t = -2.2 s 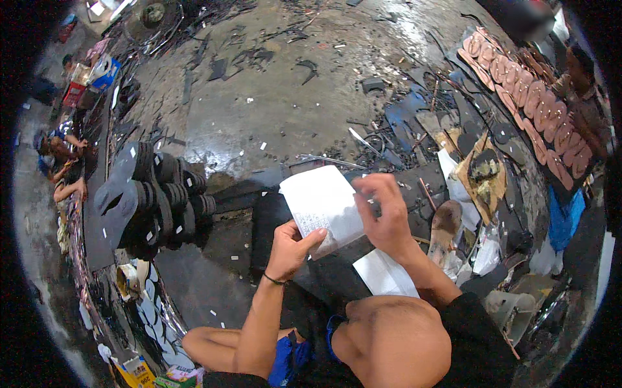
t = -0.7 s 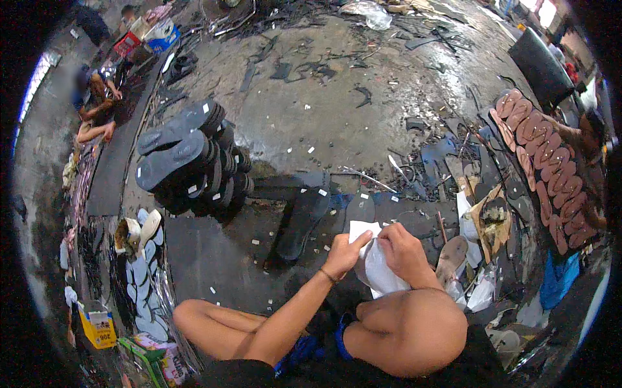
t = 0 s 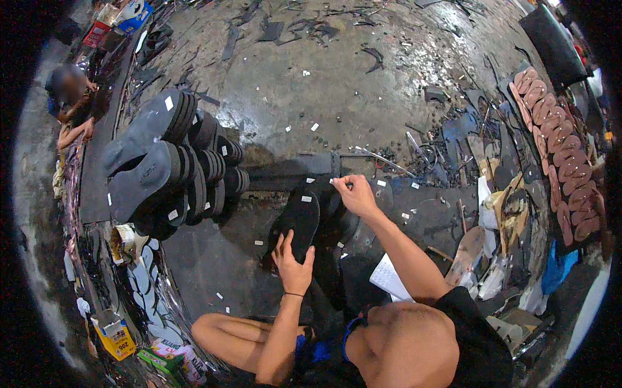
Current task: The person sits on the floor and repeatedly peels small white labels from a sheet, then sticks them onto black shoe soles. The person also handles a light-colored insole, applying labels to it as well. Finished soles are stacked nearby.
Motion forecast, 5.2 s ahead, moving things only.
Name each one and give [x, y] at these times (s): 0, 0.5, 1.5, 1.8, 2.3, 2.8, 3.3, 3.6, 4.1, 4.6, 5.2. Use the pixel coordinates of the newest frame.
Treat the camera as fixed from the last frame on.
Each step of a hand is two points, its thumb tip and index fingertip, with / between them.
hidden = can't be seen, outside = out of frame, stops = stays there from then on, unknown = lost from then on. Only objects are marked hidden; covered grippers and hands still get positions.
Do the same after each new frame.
black shoe sole: [297, 223] [302, 221] [89, 208] [113, 183] [118, 174] [113, 180] [113, 180] hidden hidden hidden hidden
black shoe sole: [328, 206] [328, 206] [325, 132] [148, 111] [153, 173] [132, 156] [132, 156] hidden hidden hidden hidden
left hand: [311, 250]/[289, 231] [314, 243]/[295, 224] [151, 209]/[119, 194] [127, 174]/[119, 163] [131, 195]/[116, 195] [150, 254]/[141, 261] [198, 204]/[198, 209] [124, 88]/[128, 90] outside outside outside
right hand: [333, 181]/[339, 187] [340, 175]/[347, 172] [322, 141]/[326, 122] [157, 126]/[145, 113] [153, 160]/[151, 106] [217, 140]/[244, 89] [547, 186]/[547, 186] [459, 156]/[463, 163] outside [311, 88]/[313, 95] outside/[505, 8]

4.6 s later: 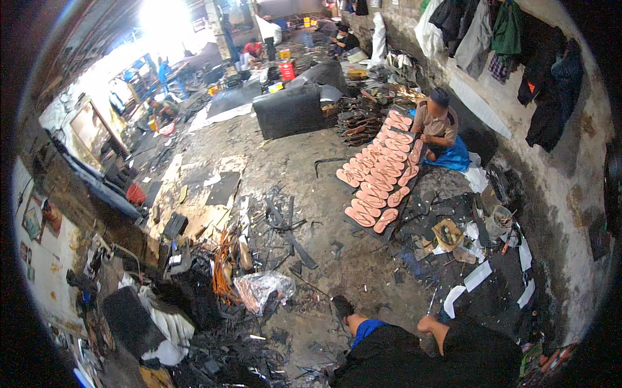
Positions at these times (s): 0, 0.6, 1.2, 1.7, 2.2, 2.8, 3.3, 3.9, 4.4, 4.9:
left hand: [237, 372]/[236, 369] [287, 296]/[286, 295] [255, 152]/[254, 153] [293, 160]/[293, 163] [317, 88]/[317, 91] [343, 109]/[341, 113] [353, 92]/[352, 95] [363, 86]/[361, 85] [364, 81]/[363, 83] [370, 64]/[370, 66]
right hand: [420, 335]/[421, 334] [355, 230]/[357, 229] [346, 224]/[348, 227] [347, 123]/[349, 124] [371, 123]/[372, 125] [409, 109]/[410, 109] [382, 77]/[382, 79] [366, 83]/[368, 82] [366, 81]/[367, 85] [356, 79]/[355, 78]

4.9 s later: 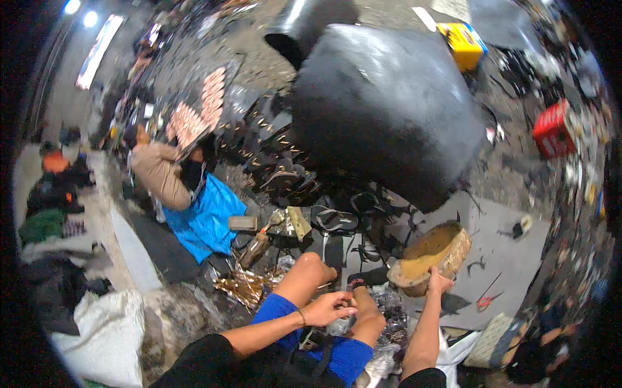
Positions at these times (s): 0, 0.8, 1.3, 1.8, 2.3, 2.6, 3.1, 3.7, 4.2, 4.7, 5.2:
round wooden block: [430, 257] [416, 219] [255, 92] [181, 17] [211, 7] [219, 9] [227, 10] [161, 59] [152, 99] stops
small thin metal tool: [344, 307] [209, 271] [182, 212] hidden hidden hidden [158, 66] [164, 82] [151, 84] [141, 86] [145, 8]
left hand: [351, 311]/[352, 304] [233, 273]/[227, 271] [202, 216]/[201, 221] [186, 153]/[186, 156] [190, 74]/[190, 81] [193, 69]/[194, 77] [171, 69]/[171, 73] [170, 84]/[171, 87] [147, 92]/[148, 95] [143, 87]/[146, 91] [153, 17]/[154, 14]
right hand: [431, 270]/[447, 275] [411, 265]/[446, 233] [254, 107]/[287, 60] [185, 15]/outside [222, 11]/outside [230, 7]/outside [233, 13]/[237, 7] [167, 59]/[170, 52] [157, 94]/[163, 91] [186, 49]/[189, 48] [197, 41]/[201, 41]

